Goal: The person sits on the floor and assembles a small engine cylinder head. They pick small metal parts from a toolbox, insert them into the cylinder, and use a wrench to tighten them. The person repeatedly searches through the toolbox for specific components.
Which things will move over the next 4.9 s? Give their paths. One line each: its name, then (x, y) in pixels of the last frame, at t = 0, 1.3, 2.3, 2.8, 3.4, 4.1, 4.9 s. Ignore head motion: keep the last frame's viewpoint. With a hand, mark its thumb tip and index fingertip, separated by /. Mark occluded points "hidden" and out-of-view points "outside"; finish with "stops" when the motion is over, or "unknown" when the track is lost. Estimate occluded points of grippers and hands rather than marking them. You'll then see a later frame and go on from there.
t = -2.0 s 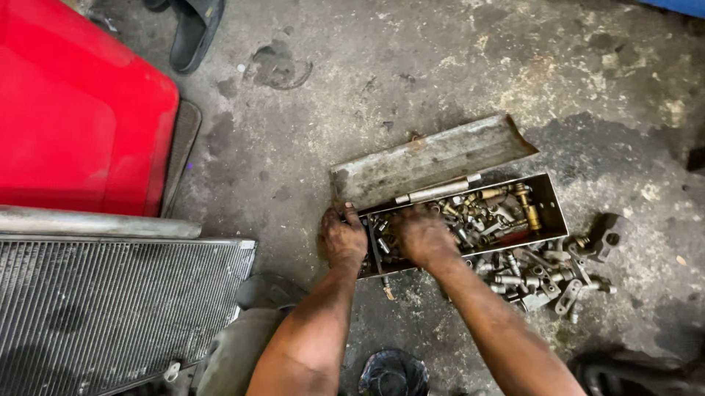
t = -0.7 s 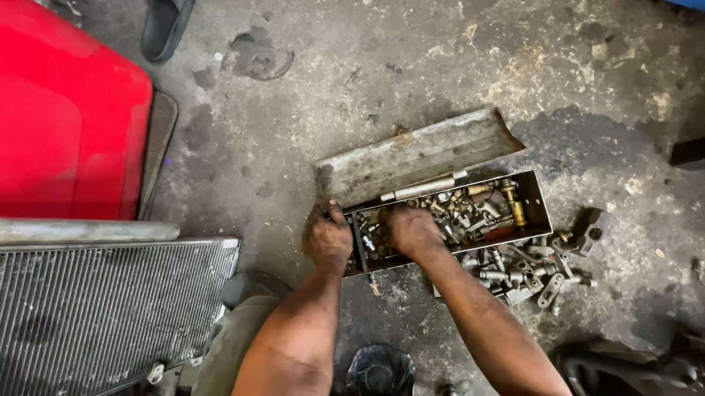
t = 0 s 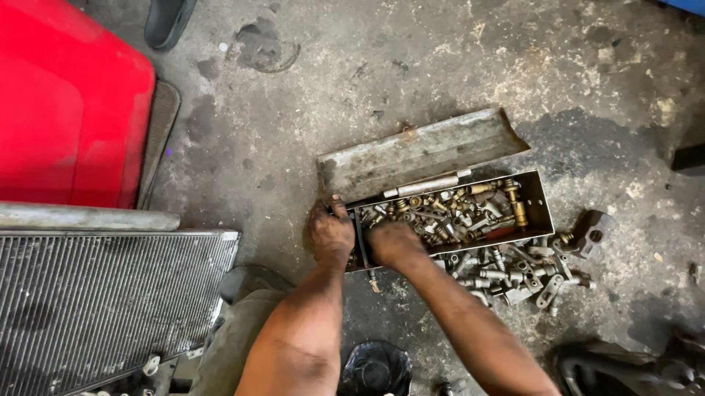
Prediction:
right hand: (387, 240)/(390, 247) (410, 216)/(400, 214) (421, 233)/(425, 234) (454, 221)/(451, 210) (442, 221)/(419, 213) (428, 240)/(405, 230) (448, 209)/(455, 207)

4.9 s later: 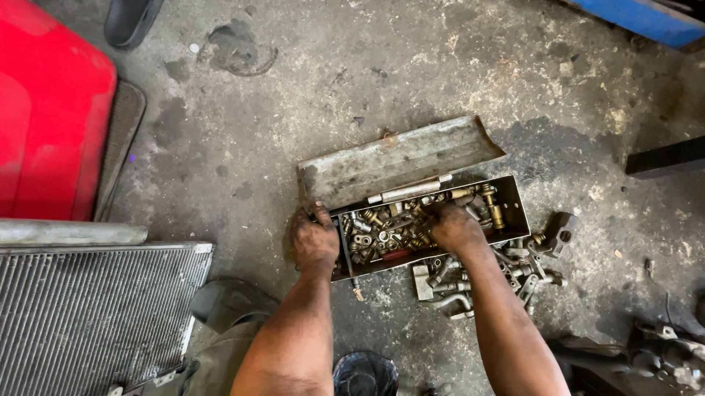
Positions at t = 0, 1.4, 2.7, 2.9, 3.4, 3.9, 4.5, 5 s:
open metal toolbox of fittings: (423, 225) (420, 225) (401, 224) (404, 216) (417, 204) (418, 210) (427, 218) (438, 219)
small metal bolt: hidden hidden (490, 219) (565, 276) outside outside outside outside
left hand: (317, 206)/(310, 213) (314, 205)/(305, 209) (309, 202)/(301, 207) (316, 194)/(307, 203) (325, 178)/(322, 192) (326, 180)/(319, 185) (324, 185)/(321, 187) (331, 188)/(325, 189)
right hand: (424, 217)/(430, 214) (455, 197)/(457, 191) (497, 216)/(483, 204) (571, 287)/(574, 276) outside outside outside outside

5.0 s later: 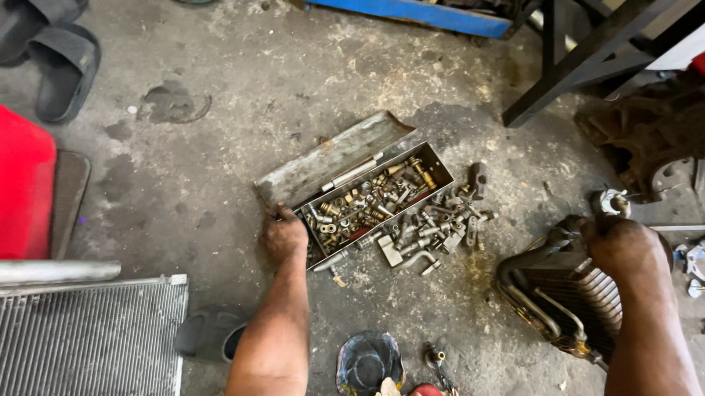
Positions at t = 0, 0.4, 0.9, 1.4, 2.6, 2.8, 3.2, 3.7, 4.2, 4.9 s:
right hand: (584, 226)/(601, 230) (581, 238)/(589, 229) (578, 238)/(591, 230) (585, 225)/(595, 224) (575, 240)/(587, 224) (575, 228)/(594, 228) (577, 234)/(581, 222) (583, 225)/(592, 230) (578, 236)/(594, 226) (606, 246)/(602, 229)

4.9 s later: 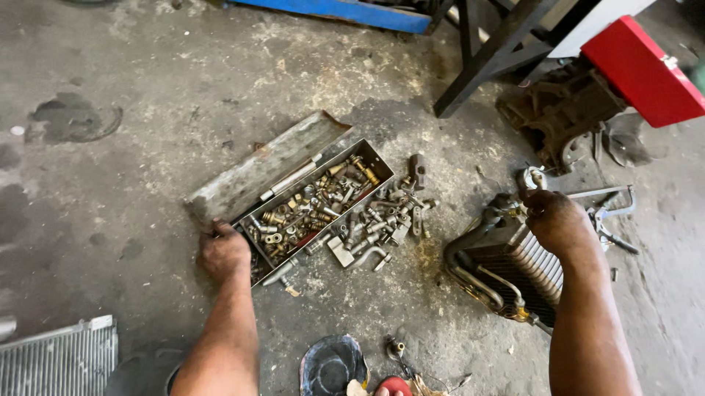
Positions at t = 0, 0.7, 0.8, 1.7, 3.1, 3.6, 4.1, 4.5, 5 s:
small metal bolt: (524, 208) (510, 215) (508, 213) (516, 205) hidden hidden hidden hidden hidden
left hand: (218, 219)/(212, 229) (217, 222)/(212, 238) (217, 223)/(214, 241) (223, 222)/(215, 236) (218, 234)/(210, 251) (217, 237)/(211, 250) (215, 233)/(208, 245) (212, 231)/(211, 246) (217, 230)/(211, 252)
right hand: (533, 216)/(528, 201) (510, 221)/(517, 211) (507, 216)/(522, 211) (516, 203)/(519, 197) (330, 218)/(337, 212) (325, 200)/(331, 202) (310, 222)/(313, 221) (306, 213)/(302, 216) (307, 216)/(305, 209)

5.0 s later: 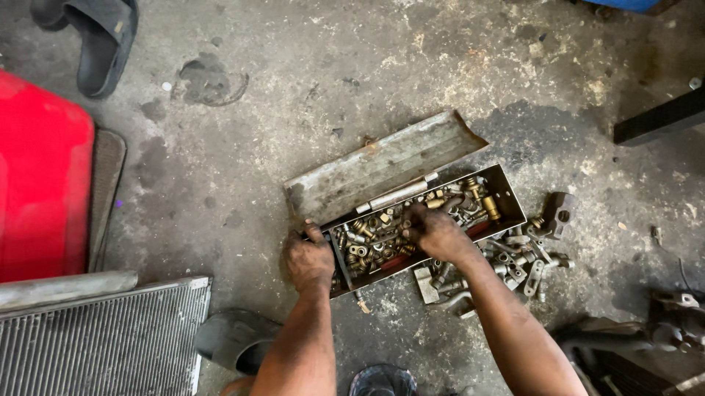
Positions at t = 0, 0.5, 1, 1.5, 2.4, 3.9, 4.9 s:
left hand: (308, 220)/(301, 231) (306, 221)/(301, 229) (309, 219)/(302, 227) (308, 222)/(305, 223) (314, 216)/(311, 221) stops
right hand: (405, 230)/(407, 215) (415, 222)/(409, 212) (402, 239)/(387, 227) (449, 200)/(458, 196) (379, 255)/(395, 243) (373, 267)/(385, 249) (494, 208)/(501, 216)

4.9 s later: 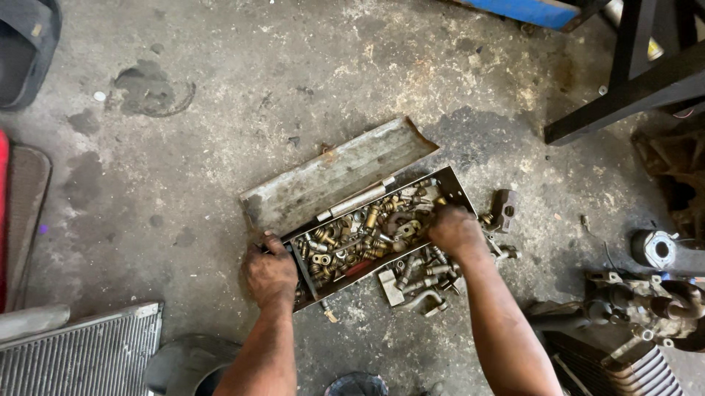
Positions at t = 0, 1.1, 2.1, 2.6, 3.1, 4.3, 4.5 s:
curved pipe fitting with flange: (401, 222) (406, 222) (425, 193) (421, 197) stops
right hand: (436, 214)/(442, 222) (419, 229)/(424, 215) (429, 193)/(436, 191) (401, 240)/(407, 241) (413, 218)/(420, 208) (386, 248)/(396, 241) (386, 244)/(398, 240)

